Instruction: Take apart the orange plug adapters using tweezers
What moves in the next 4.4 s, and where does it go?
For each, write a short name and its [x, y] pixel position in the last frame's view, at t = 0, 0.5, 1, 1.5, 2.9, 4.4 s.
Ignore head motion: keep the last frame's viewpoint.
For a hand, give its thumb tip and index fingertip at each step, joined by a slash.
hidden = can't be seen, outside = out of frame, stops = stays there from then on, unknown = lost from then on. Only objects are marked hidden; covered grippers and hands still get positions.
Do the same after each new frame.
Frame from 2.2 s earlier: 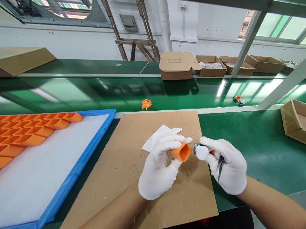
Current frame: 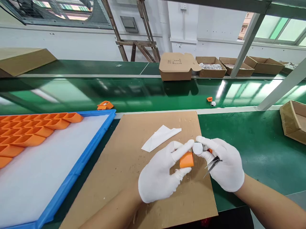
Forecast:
orange adapter shell: [186, 160] [176, 146] [182, 152] [185, 154] [186, 147] [186, 154]
circuit board with wired orange plug: [200, 149] [202, 147] [197, 152] [197, 153] [198, 149] [192, 161]
metal tweezers: [212, 165] [216, 164] [210, 171] [205, 172] [208, 164] [208, 161]
left hand: [182, 162]/[194, 139] [181, 150]/[181, 139] [183, 154]/[188, 145] [185, 155]/[192, 147] [193, 152]/[192, 141] [186, 154]/[193, 145]
right hand: [204, 148]/[196, 140] [206, 149]/[201, 136] [202, 150]/[194, 142] [206, 151]/[195, 144] [199, 155]/[193, 138] [191, 162]/[194, 163]

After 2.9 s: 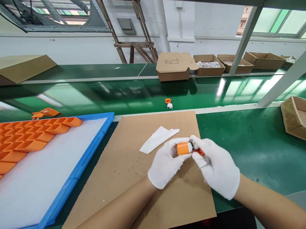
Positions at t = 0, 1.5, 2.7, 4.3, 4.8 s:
orange adapter shell: [183, 148] [182, 156] [172, 142] [178, 151] [180, 154]
circuit board with wired orange plug: [195, 149] [189, 162] [187, 146] [186, 155] [189, 155]
metal tweezers: [206, 165] [205, 162] [205, 155] [208, 173] [207, 176]
left hand: [190, 153]/[189, 141] [183, 155]/[190, 146] [185, 145]/[182, 138] [182, 152]/[182, 141] [178, 152]/[184, 144]
right hand: [197, 156]/[190, 139] [187, 163]/[191, 164] [191, 151]/[192, 138] [192, 155]/[178, 145] [197, 155]/[182, 146]

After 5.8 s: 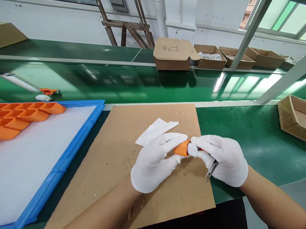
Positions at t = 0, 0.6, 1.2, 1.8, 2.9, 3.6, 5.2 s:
orange adapter shell: [182, 149] [183, 150] [185, 146] [190, 155] [180, 137] [176, 139] [179, 147]
circuit board with wired orange plug: [194, 149] [193, 149] [195, 150] [199, 162] [195, 141] [189, 141] [188, 145]
metal tweezers: [211, 170] [207, 171] [215, 144] [214, 148] [209, 135] [198, 159] [205, 159]
left hand: [174, 148]/[187, 140] [182, 150]/[189, 142] [189, 150]/[190, 137] [193, 153]/[202, 146] [188, 139]/[189, 135] [187, 143]/[182, 135] [176, 151]/[186, 135]
right hand: [196, 149]/[189, 143] [197, 150]/[187, 148] [198, 143]/[192, 137] [190, 155]/[183, 157] [194, 136]/[195, 147] [192, 148]/[184, 128] [195, 147]/[183, 133]

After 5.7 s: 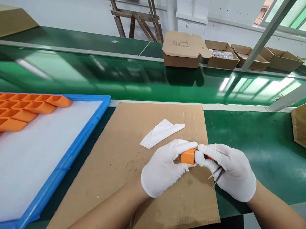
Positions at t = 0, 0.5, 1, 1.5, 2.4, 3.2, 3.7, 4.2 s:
orange adapter shell: [188, 156] [187, 158] [190, 158] [190, 151] [196, 160] [193, 149] [195, 153] [197, 157]
circuit board with wired orange plug: [201, 158] [202, 159] [201, 159] [199, 153] [209, 170] [201, 160] [205, 163] [206, 167]
metal tweezers: [217, 176] [217, 178] [211, 181] [220, 165] [223, 152] [205, 146] [202, 146] [201, 149]
left hand: [192, 159]/[199, 146] [190, 159]/[199, 149] [196, 162]/[201, 151] [198, 157]/[198, 143] [205, 168]/[209, 152] [199, 161]/[199, 144] [199, 165]/[203, 148] [198, 167]/[204, 155]
right hand: [206, 157]/[196, 150] [208, 158]/[196, 154] [210, 160]/[196, 156] [207, 155]/[201, 141] [199, 164]/[198, 167] [217, 145]/[204, 141] [229, 150]/[206, 144] [225, 150]/[200, 145]

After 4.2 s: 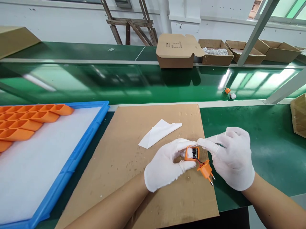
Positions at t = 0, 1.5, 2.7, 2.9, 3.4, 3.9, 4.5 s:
orange adapter shell: [192, 153] [190, 151] [191, 154] [191, 155] [191, 155] [191, 155] [185, 151]
circuit board with wired orange plug: [201, 163] [201, 159] [201, 163] [201, 165] [202, 164] [201, 165] [194, 156]
metal tweezers: [196, 146] [196, 144] [196, 150] [198, 150] [198, 150] [198, 150] [209, 127]
left hand: [193, 163]/[199, 152] [194, 161]/[197, 144] [194, 165]/[200, 147] [194, 164]/[200, 148] [194, 165]/[200, 148] [194, 165]/[200, 148] [185, 150]/[192, 144]
right hand: [219, 145]/[194, 141] [218, 145]/[201, 139] [217, 147]/[197, 144] [218, 147]/[197, 143] [217, 148]/[191, 141] [215, 147]/[193, 144] [219, 135]/[205, 121]

